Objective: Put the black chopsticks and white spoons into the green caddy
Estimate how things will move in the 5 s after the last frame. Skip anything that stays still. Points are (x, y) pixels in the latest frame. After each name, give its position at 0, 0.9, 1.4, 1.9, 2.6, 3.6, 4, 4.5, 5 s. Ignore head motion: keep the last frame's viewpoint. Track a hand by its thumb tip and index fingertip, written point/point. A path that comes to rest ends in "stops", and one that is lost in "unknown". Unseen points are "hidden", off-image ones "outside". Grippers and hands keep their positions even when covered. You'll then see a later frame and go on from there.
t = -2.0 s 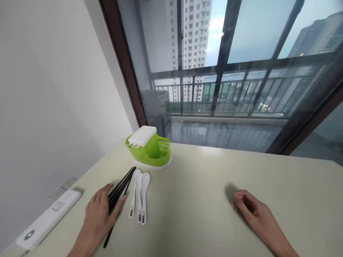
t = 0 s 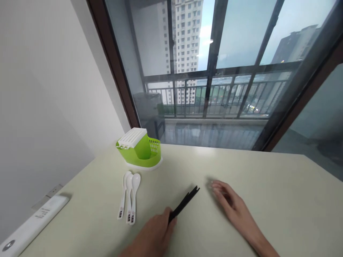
pair of black chopsticks: (174, 213) (198, 204) (189, 214) stops
pair of black chopsticks: (175, 213) (200, 205) (203, 228) stops
pair of black chopsticks: (175, 213) (199, 205) (192, 219) stops
white spoon: (135, 195) (135, 195) (136, 185) (132, 188) (213, 189) (227, 191) (231, 199) (238, 228) (238, 230)
white spoon: (129, 195) (129, 195) (132, 181) (130, 187) (210, 189) (226, 191) (230, 199) (237, 228) (237, 231)
white spoon: (124, 192) (124, 192) (128, 178) (126, 185) (204, 186) (226, 191) (230, 199) (236, 228) (235, 231)
left hand: (176, 219)/(175, 221) (194, 225)/(197, 222) (141, 195)/(131, 181) (130, 196)/(125, 193) (203, 196)/(205, 199) (208, 223)/(227, 190) (242, 250)/(249, 210) (195, 177)/(197, 168) (137, 138)/(132, 132)
right hand: (216, 192)/(212, 185) (208, 209)/(197, 189) (220, 204)/(214, 186) (221, 202)/(218, 188) (215, 191)/(213, 191) (235, 183)/(220, 181) (228, 186)/(222, 184) (226, 188)/(225, 198) (221, 192)/(219, 198)

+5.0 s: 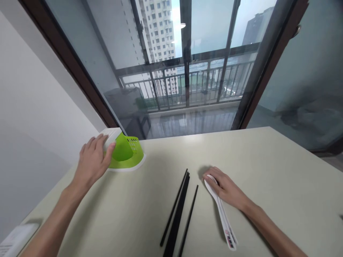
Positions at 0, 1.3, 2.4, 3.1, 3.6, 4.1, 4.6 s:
green caddy with white rack: (120, 151) (185, 146) stops
white spoon: (220, 210) (211, 210) stops
left hand: (112, 143)/(107, 136) (164, 151)/(169, 146) (166, 174)/(161, 185) (173, 184)/(159, 195) (180, 215)/(170, 226) (181, 223)/(177, 227) (177, 215)/(179, 209)

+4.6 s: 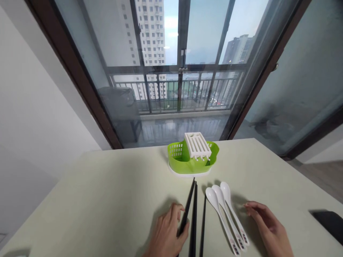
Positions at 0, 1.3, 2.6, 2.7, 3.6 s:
pair of black chopsticks: (186, 213) (201, 207) (188, 194) (189, 194) (183, 144)
left hand: (183, 224)/(184, 217) (195, 214)/(197, 217) (185, 204)/(187, 210) (186, 204)/(189, 208) (163, 183)/(172, 186)
right hand: (249, 208)/(248, 206) (217, 221)/(213, 202) (191, 194)/(189, 198) (194, 191)/(190, 194) (185, 128)/(187, 133)

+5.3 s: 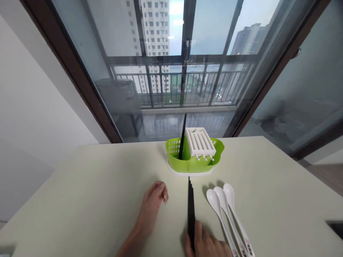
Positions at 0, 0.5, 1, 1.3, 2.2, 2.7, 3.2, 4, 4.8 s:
pair of black chopsticks: hidden hidden (196, 214) (197, 206) (202, 179) (188, 188) (184, 190) (183, 138) (179, 140)
left hand: (164, 184)/(163, 194) (170, 187)/(170, 199) (176, 192)/(176, 202) (177, 192)/(178, 202) (191, 212)/(195, 213) (186, 200)/(191, 205) (184, 201)/(187, 201) (174, 192)/(175, 188) (173, 192)/(176, 195)

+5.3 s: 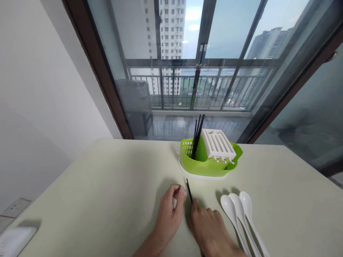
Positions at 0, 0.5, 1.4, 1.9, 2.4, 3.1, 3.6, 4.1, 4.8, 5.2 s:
pair of black chopsticks: (202, 200) (205, 181) (225, 114) (192, 139) stops
white spoon: (252, 221) (252, 221) (252, 221) (252, 221) (252, 221) (251, 224) (248, 220) (261, 200) (203, 145) (198, 157)
left hand: (182, 190)/(185, 197) (196, 204)/(199, 200) (175, 182)/(185, 185) (179, 184)/(187, 196) (180, 184)/(182, 199) (182, 189)/(176, 204) (183, 189)/(176, 203) (183, 190)/(176, 205) (185, 191)/(179, 207) (186, 191)/(179, 207)

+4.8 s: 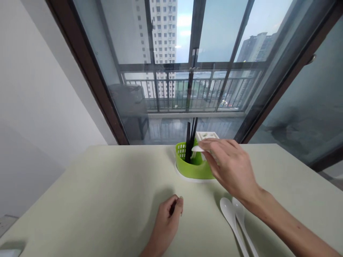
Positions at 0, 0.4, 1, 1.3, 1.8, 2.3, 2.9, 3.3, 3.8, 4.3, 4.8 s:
white spoon: (197, 150) (194, 161) (194, 164) stops
white spoon: (243, 227) (243, 227) (243, 227) (243, 227) (258, 224) (203, 142) (183, 156) (185, 160) stops
white spoon: (234, 226) (234, 226) (234, 226) (234, 226) (234, 226) (234, 226) (234, 226) (234, 226) (234, 226) (207, 220) (189, 141)
right hand: (208, 151)/(201, 151) (204, 162)/(197, 162) (245, 187)/(240, 177) (241, 202)/(238, 192) (255, 193)/(249, 193) (226, 132)/(219, 127) (190, 157)/(188, 160) (199, 173)/(189, 162) (229, 205)/(230, 193) (202, 200)/(199, 208) (192, 130)/(188, 130)

